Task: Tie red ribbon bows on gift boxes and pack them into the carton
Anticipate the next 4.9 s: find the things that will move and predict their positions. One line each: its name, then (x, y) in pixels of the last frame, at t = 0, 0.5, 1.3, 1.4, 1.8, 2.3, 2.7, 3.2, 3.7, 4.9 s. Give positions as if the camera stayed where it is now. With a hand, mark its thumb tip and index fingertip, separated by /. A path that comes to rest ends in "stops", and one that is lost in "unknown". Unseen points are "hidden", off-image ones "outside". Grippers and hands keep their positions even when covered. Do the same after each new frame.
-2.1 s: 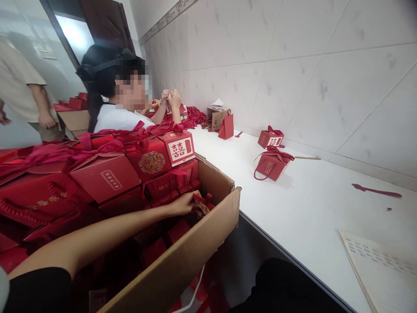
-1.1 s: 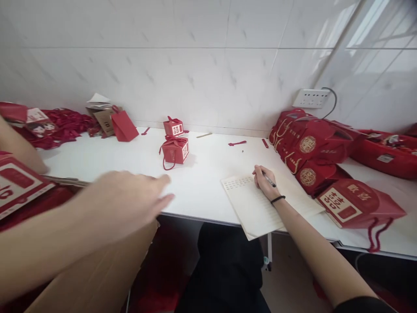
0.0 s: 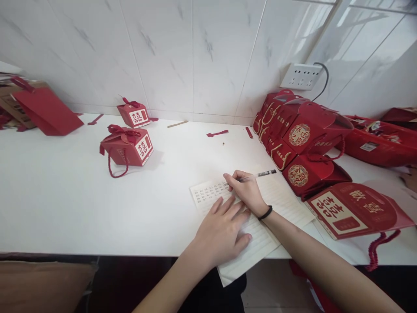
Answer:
pen with black cap: (257, 176) (255, 174) (253, 173) (253, 173) (254, 173) (254, 173) (252, 173) (253, 173) (255, 174) (269, 175)
left hand: (252, 236)/(252, 211) (252, 236)/(251, 211) (251, 236)/(252, 211) (252, 236)/(252, 211) (251, 236)/(252, 211) (252, 236)/(252, 211) (252, 235)/(252, 211) (252, 236)/(251, 211) (251, 236)/(251, 211) (133, 147)/(86, 139)
right hand: (223, 175)/(231, 186) (226, 181)/(237, 187) (228, 183)/(237, 187) (228, 183)/(237, 187) (227, 182)/(238, 188) (227, 183)/(237, 188) (227, 184)/(237, 189) (228, 184)/(237, 189) (229, 182)/(238, 188) (247, 162)/(245, 172)

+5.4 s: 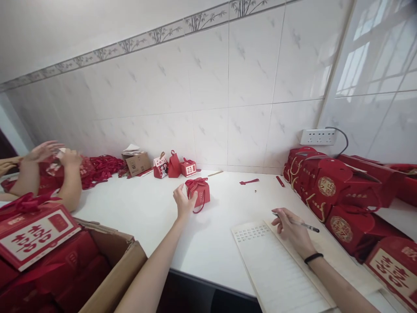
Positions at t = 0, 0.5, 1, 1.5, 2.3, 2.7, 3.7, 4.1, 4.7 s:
red gift box with ribbon bow and cord handle: (198, 192) (229, 200) (237, 200) (235, 200) (235, 200) (235, 199) (237, 202) stops
pen with black cap: (298, 223) (257, 201) (257, 213) (259, 211) (263, 211) (267, 212) (262, 209) stops
left hand: (195, 191)/(184, 183) (227, 194)/(222, 184) (236, 198)/(236, 195) (235, 197)/(235, 199) (234, 197)/(234, 199) (234, 197)/(234, 198) (229, 198)/(229, 199) (229, 195)/(229, 196) (226, 197)/(226, 196)
right hand: (275, 208)/(273, 215) (244, 195)/(250, 199) (242, 202)/(250, 207) (243, 203)/(252, 210) (247, 209)/(254, 215) (250, 214)/(259, 219) (248, 198)/(254, 201) stops

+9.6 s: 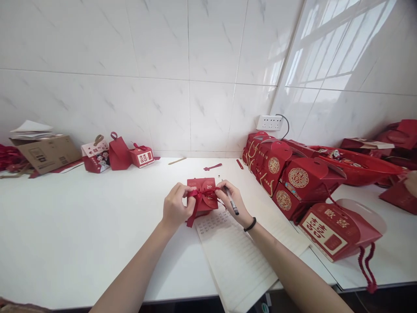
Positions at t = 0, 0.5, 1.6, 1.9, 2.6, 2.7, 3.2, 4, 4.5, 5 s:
pen with black cap: (231, 201) (232, 202) (238, 197) (238, 198) (239, 198) (240, 198) (237, 199) (241, 189) (258, 204) (258, 204)
left hand: (188, 195)/(192, 194) (192, 197)/(194, 196) (194, 193)/(191, 196) (194, 194)/(191, 198) (196, 188)/(193, 192) stops
right hand: (216, 189)/(218, 192) (215, 189)/(216, 192) (218, 188)/(220, 192) (218, 189)/(221, 192) (221, 182)/(223, 191) (221, 183)/(223, 192) (218, 186)/(222, 196) (234, 182)/(229, 182) (223, 188)/(222, 190) (220, 193)/(217, 190)

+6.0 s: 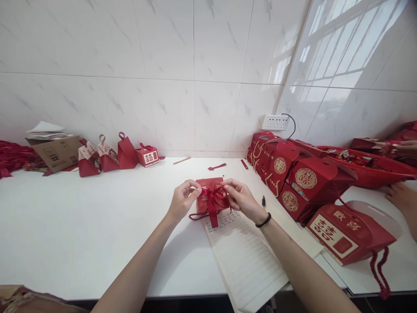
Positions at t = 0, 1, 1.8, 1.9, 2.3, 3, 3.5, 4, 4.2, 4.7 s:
left hand: (202, 188)/(200, 193) (203, 190)/(201, 194) (204, 190)/(201, 194) (204, 190)/(201, 194) (203, 190)/(202, 193) (200, 193)/(201, 195) (201, 190)/(197, 195) (200, 191)/(195, 195) (198, 191)/(198, 190) (209, 194)/(207, 187)
right hand: (224, 185)/(221, 188) (225, 185)/(226, 183) (226, 185)/(230, 184) (226, 186)/(230, 183) (220, 196)/(223, 184) (214, 218)/(217, 173) (211, 222)/(213, 178) (210, 226)/(210, 181) (210, 222)/(211, 179) (225, 199)/(224, 178)

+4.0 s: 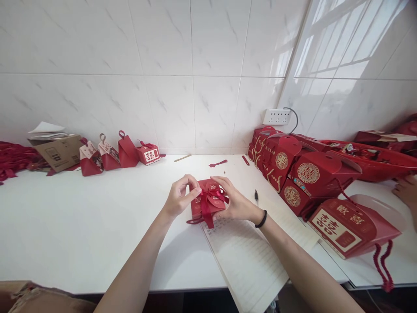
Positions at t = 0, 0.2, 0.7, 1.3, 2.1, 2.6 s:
left hand: (201, 188)/(196, 192) (199, 188)/(199, 187) (209, 191)/(207, 184) (207, 192)/(206, 184) (208, 192)/(209, 193) (208, 191)/(209, 192)
right hand: (211, 222)/(210, 177) (211, 218)/(212, 176) (226, 196)/(224, 175) (197, 221)/(201, 232) (188, 222)/(203, 244) (200, 227)/(212, 243)

